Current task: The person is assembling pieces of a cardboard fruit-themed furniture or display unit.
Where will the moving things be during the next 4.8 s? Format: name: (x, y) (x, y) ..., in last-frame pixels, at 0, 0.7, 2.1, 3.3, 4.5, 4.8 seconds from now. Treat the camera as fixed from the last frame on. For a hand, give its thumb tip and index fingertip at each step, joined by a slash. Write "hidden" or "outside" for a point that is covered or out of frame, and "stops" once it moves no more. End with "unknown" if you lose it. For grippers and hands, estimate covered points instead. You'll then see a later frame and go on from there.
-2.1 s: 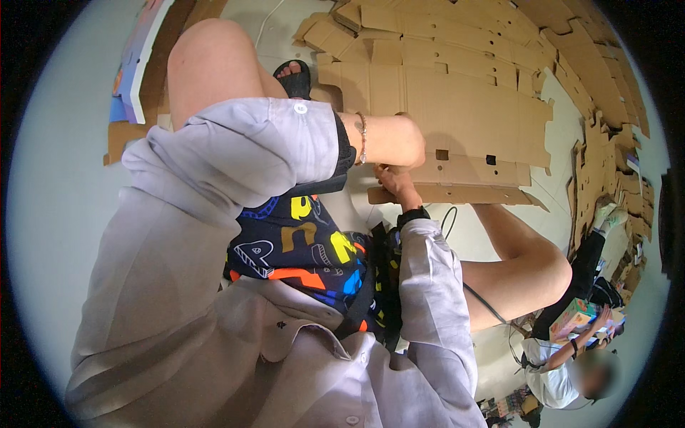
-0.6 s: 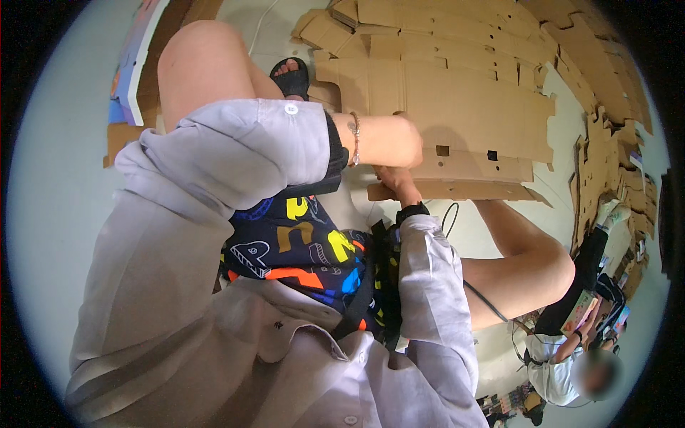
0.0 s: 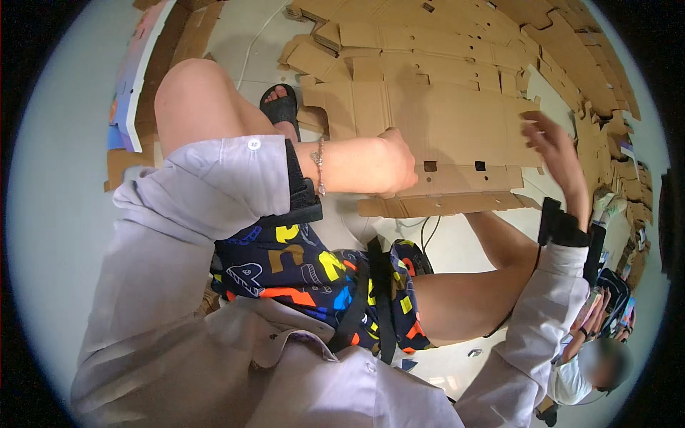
large die-cut cardboard sheet: (449, 134) (459, 137) (451, 119) (486, 93) (484, 100) (462, 108)
small blue cardboard scrap: hidden hidden (372, 133) (452, 58) (447, 95) (436, 91)
left hand: (385, 189)/(388, 176) (388, 185)/(414, 164) (378, 133)/(363, 126) (455, 58)/(442, 38) (444, 106)/(437, 92) (450, 110)/(437, 97)
right hand: (528, 130)/(523, 119) (531, 145)/(533, 123) (533, 151)/(534, 131) (462, 133)/(468, 133) (447, 157)/(443, 142) (442, 158)/(444, 150)

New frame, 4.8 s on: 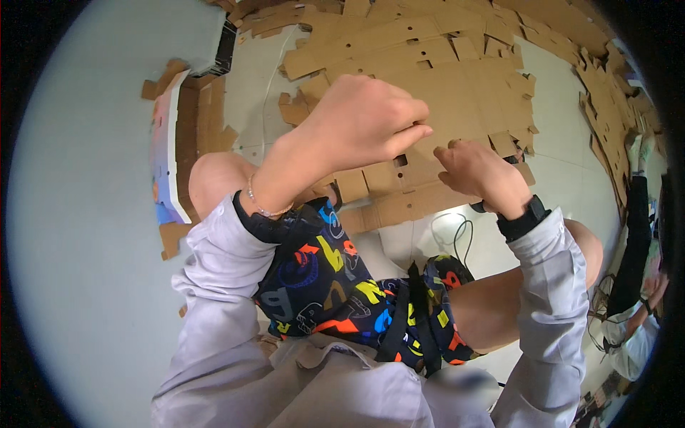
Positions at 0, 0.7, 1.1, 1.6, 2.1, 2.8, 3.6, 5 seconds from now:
large die-cut cardboard sheet: (433, 123) (431, 120) (426, 107) (472, 45) hidden (565, 94) hidden (604, 121)
small blue cardboard scrap: (403, 119) (386, 118) (391, 123) (380, 93) (360, 86) hidden hidden hidden
left hand: (420, 132)/(406, 124) (398, 123)/(386, 118) (399, 130)/(388, 121) (391, 129)/(381, 120) (400, 134)/(389, 122) (376, 151)/(378, 125) (377, 155)/(382, 126) (383, 141)/(380, 116)
right hand: (446, 171)/(447, 163) (425, 197)/(422, 217) (422, 180)/(420, 182) (510, 70)/(511, 65) unknown

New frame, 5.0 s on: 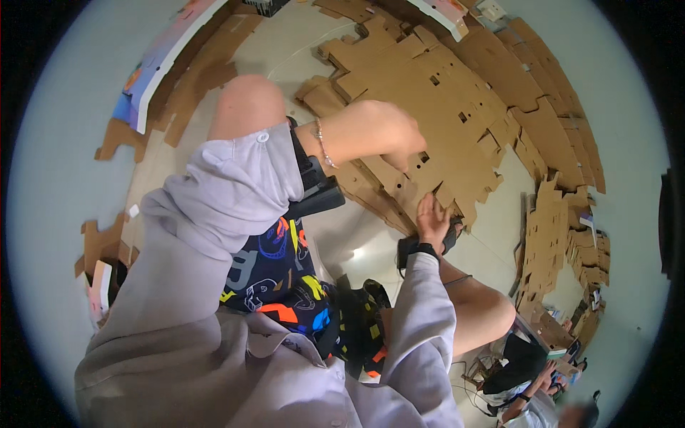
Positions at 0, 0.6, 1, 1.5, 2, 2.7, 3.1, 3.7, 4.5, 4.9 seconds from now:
cardboard box blank with peach and blossom print: (423, 116) (416, 117) (420, 120) (434, 108) (495, 125) (456, 129) (453, 118) (465, 133) (459, 136) (442, 196)
left hand: (400, 167)/(405, 147) (394, 171)/(400, 153) (392, 168)/(401, 148) (396, 162)/(400, 142) (391, 170)/(408, 143) (417, 34)/(404, 5) (415, 6)/outside (454, 45)/(458, 31) (451, 54)/(453, 40) (435, 157)/(452, 146)
right hand: (447, 211)/(436, 201) (432, 216)/(414, 211) (438, 199)/(428, 197) (487, 182)/(481, 180) (588, 247)/(583, 238) (563, 224)/(544, 224) (562, 214)/(541, 218) (580, 237)/(558, 238) (571, 225)/(553, 229) (500, 201)/(498, 200)

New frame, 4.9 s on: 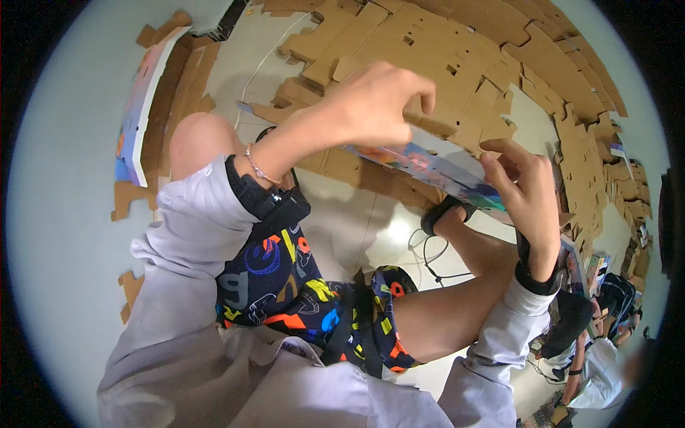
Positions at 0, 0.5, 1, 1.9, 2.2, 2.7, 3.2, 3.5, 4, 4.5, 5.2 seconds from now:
cardboard box blank with peach and blossom print: (428, 166) (431, 139) (440, 136) (469, 129) (472, 145) (461, 133) (455, 129) (453, 130) (452, 129) (449, 130) (435, 134)
left hand: (396, 127)/(415, 107) (375, 80)/(380, 67) (406, 91)/(385, 82) (436, 94)/(405, 106) (452, 131)/(413, 138) (456, 168)/(398, 161) (448, 186)/(390, 166) (446, 186)/(389, 165) (444, 187)/(387, 167) (445, 183)/(388, 159) (432, 191)/(380, 167)
right hand: (491, 157)/(493, 154) (490, 199)/(494, 215) (518, 147)/(502, 147) (536, 128)/(501, 119) (525, 122)/(500, 117) (516, 124)/(498, 118) (509, 121)/(494, 117) (505, 120)/(491, 115) (506, 120)/(490, 116) (504, 120)/(489, 115) (481, 121)/(471, 120)

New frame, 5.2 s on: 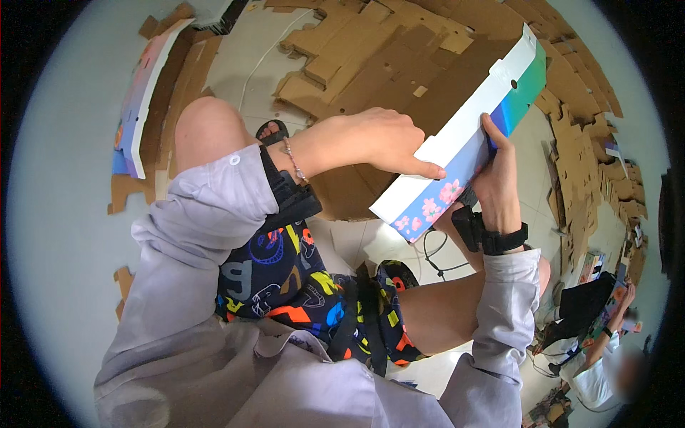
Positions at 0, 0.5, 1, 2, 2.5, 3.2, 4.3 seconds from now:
cardboard box blank with peach and blossom print: (441, 126) (439, 122) (438, 123) (427, 123) (425, 121) (424, 121) (419, 121)
left hand: (439, 180)/(386, 158) (439, 181)/(385, 158) (437, 181)/(385, 158) (427, 176)/(381, 153) (428, 172)/(378, 149) (425, 172)/(379, 150) (422, 168)/(379, 146)
right hand: (485, 115)/(474, 115) (484, 112)/(473, 111) (482, 113)/(472, 112) (471, 110)/(462, 110) (470, 108)/(460, 108) (468, 107)/(459, 106) (466, 104)/(455, 105)

